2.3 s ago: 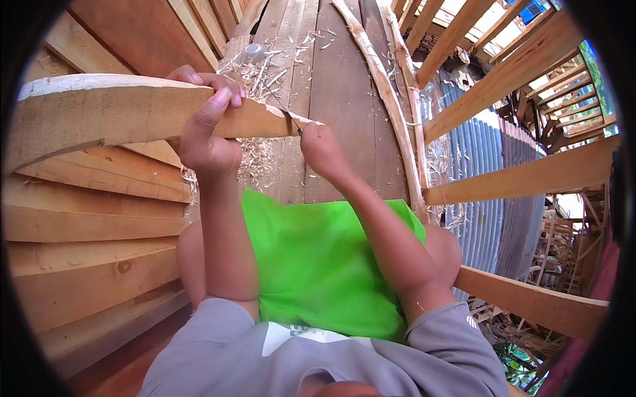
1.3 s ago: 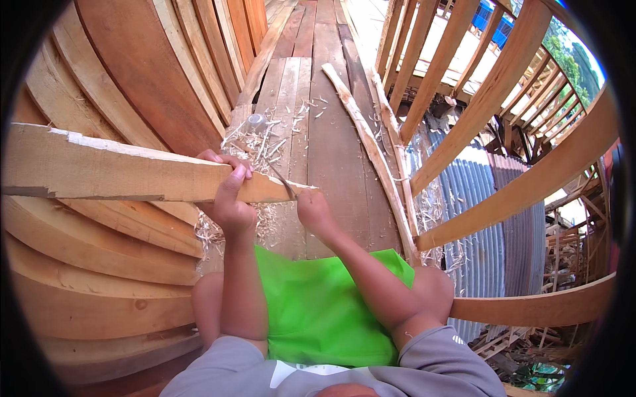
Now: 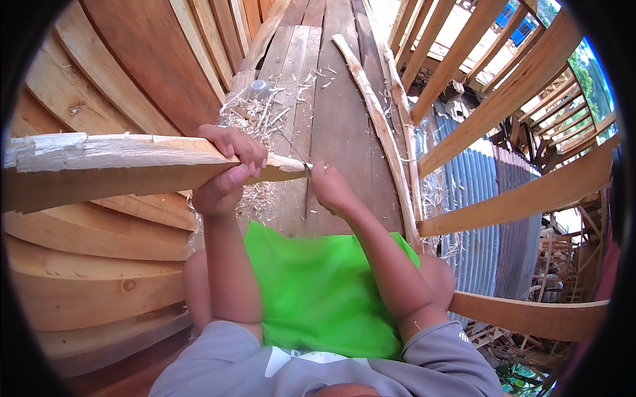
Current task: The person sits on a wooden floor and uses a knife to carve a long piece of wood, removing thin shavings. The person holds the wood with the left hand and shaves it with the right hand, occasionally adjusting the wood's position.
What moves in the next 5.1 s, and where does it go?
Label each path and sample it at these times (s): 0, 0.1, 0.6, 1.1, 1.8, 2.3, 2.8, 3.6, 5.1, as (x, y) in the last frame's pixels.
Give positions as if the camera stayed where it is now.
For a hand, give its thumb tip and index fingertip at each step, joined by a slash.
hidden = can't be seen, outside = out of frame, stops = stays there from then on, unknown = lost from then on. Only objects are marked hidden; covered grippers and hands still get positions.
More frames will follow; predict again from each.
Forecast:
long tapered piece of wood: (169, 164) (174, 165) (171, 167) (172, 172) (164, 142) (172, 117) (168, 130) (167, 129) (177, 135)
knife with dark handle: (303, 162) (327, 168) (327, 167) (304, 167) (306, 161) (305, 162) (296, 166) (314, 176) (300, 172)
left hand: (239, 178)/(226, 153) (242, 180)/(231, 154) (243, 186)/(233, 163) (236, 190)/(229, 158) (234, 172)/(199, 101) (215, 143)/(197, 95) (221, 106)/(195, 117) (217, 102)/(191, 112) (226, 117)/(199, 116)
right hand: (320, 164)/(322, 187) (338, 174)/(338, 194) (340, 177)/(340, 197) (319, 169)/(321, 184) (319, 170)/(319, 198) (317, 167)/(311, 192) (312, 178)/(307, 188) (323, 178)/(320, 198) (315, 175)/(318, 199)

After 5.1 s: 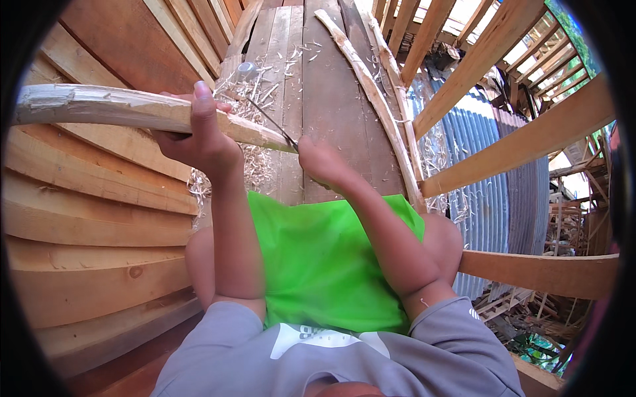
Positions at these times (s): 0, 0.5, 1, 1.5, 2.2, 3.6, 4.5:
knife with dark handle: (289, 139) (317, 148) (328, 152) (318, 150) (296, 134) (321, 147) (293, 130)
left hand: (200, 87)/(178, 94) (204, 75)/(182, 84) (210, 78)/(194, 93) (200, 81)/(177, 87) (193, 73)/(171, 90) stops
right hand: (304, 140)/(310, 163) (323, 149)/(325, 158) (328, 150)/(331, 161) (327, 153)/(325, 171) (309, 139)/(309, 161) (326, 144)/(325, 165) (307, 141)/(308, 154)

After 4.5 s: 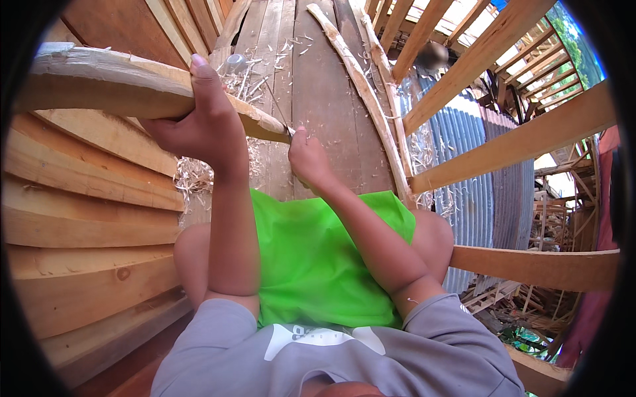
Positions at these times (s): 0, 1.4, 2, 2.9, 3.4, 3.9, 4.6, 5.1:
long tapered piece of wood: (157, 89) (156, 106) (156, 105) (160, 88) (162, 87) (159, 93) (163, 84) (155, 96)
knife with dark handle: (286, 124) (316, 149) (294, 142) (298, 137) (301, 135) (290, 130) (295, 127) (291, 135)
left hand: (197, 59)/(161, 72) (207, 85)/(179, 81) (203, 88)/(177, 80) (202, 52)/(163, 70) (204, 52)/(164, 69) (198, 60)/(152, 74) (206, 56)/(167, 70) (196, 63)/(160, 76)
right hand: (301, 135)/(300, 149) (319, 146)/(319, 161) (308, 139)/(308, 159) (311, 140)/(307, 161) (312, 141)/(310, 159) (306, 137)/(306, 159) (306, 129)/(307, 152) (305, 134)/(308, 155)

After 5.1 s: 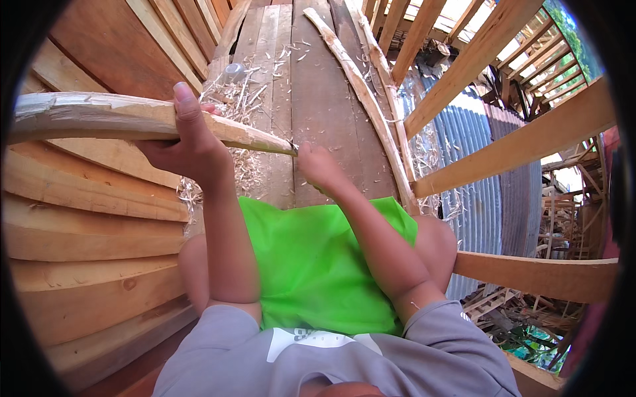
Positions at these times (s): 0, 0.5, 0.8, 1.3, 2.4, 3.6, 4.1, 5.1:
long tapered piece of wood: (147, 118) (148, 118) (154, 113) (151, 117) (153, 120) (156, 99) (154, 108) (156, 110)
knife with dark handle: (291, 144) (293, 143) (317, 151) (308, 149) (314, 153) (311, 141) (312, 142) (317, 149)
left hand: (183, 84)/(152, 96) (186, 85)/(156, 98) (189, 80)/(160, 94) (188, 82)/(156, 95) (193, 92)/(178, 99) (193, 74)/(161, 88) (189, 73)/(150, 90) (188, 75)/(151, 92)
right hand: (305, 142)/(310, 162) (311, 144)/(313, 167) (322, 152)/(323, 166) (319, 151)/(320, 171) (321, 151)/(323, 169) (320, 149)/(319, 168) stops

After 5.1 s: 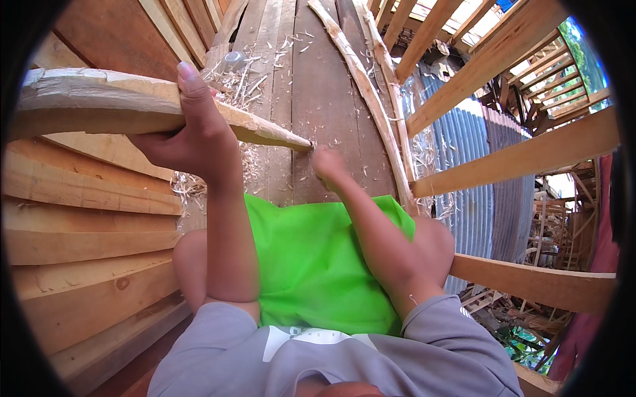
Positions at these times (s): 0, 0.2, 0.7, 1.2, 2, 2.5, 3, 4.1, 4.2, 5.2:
long tapered piece of wood: (149, 105) (147, 104) (151, 99) (157, 91) (162, 97) (160, 97) (150, 98) (152, 97) (154, 97) (150, 101)
knife with dark handle: (312, 145) (296, 137) (303, 136) (308, 139) (303, 134) (320, 147) (304, 133) (288, 122) (307, 132) (313, 141)
left hand: (185, 67)/(143, 85) (184, 68)/(140, 87) (200, 96)/(182, 63) (196, 86)/(190, 69) (196, 102)/(191, 76) (196, 114)/(196, 85) (200, 110)/(196, 83) (201, 104)/(195, 79) (202, 107)/(197, 82) (198, 115)/(194, 89)
right hand: (315, 144)/(316, 160) (309, 142)/(306, 158) (316, 137)/(311, 151) (311, 135)/(308, 153) (312, 130)/(308, 148) (320, 137)/(317, 153) (314, 140)/(309, 161) (305, 130)/(302, 150) (314, 135)/(311, 154) (314, 139)/(312, 158)

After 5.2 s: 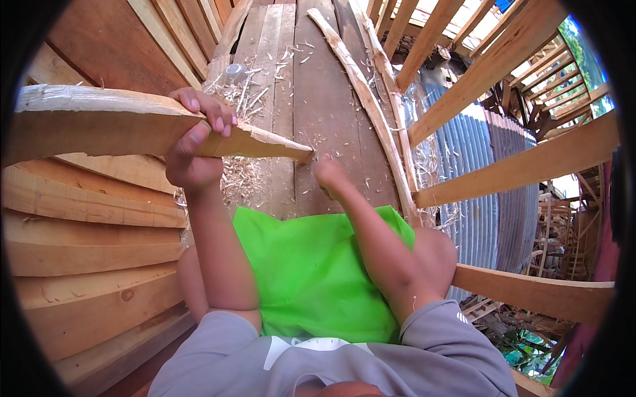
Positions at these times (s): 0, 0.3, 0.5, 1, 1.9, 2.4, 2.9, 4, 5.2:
long tapered piece of wood: (149, 124) (150, 128) (148, 122) (123, 120) (121, 99) (133, 53) (106, 129) (112, 136) (121, 132)
knife with dark handle: (314, 154) (291, 128) (307, 116) (290, 137) (303, 149) (293, 152) (282, 159) (298, 162) (303, 164)
left hand: (196, 138)/(192, 111) (197, 136)/(191, 109) (197, 122)/(193, 89) (196, 108)/(154, 102) (229, 141)/(172, 69) (223, 126)/(213, 24) (149, 143)/(150, 85) (137, 122)/(143, 110) (155, 99)/(150, 100)
right hand: (315, 152)/(314, 171) (297, 126)/(302, 160) (314, 106)/(311, 144) (292, 143)/(304, 166) (304, 158)/(302, 171) (293, 158)/(291, 170) (283, 170)/(284, 179) (310, 163)/(309, 181) (316, 161)/(318, 180)

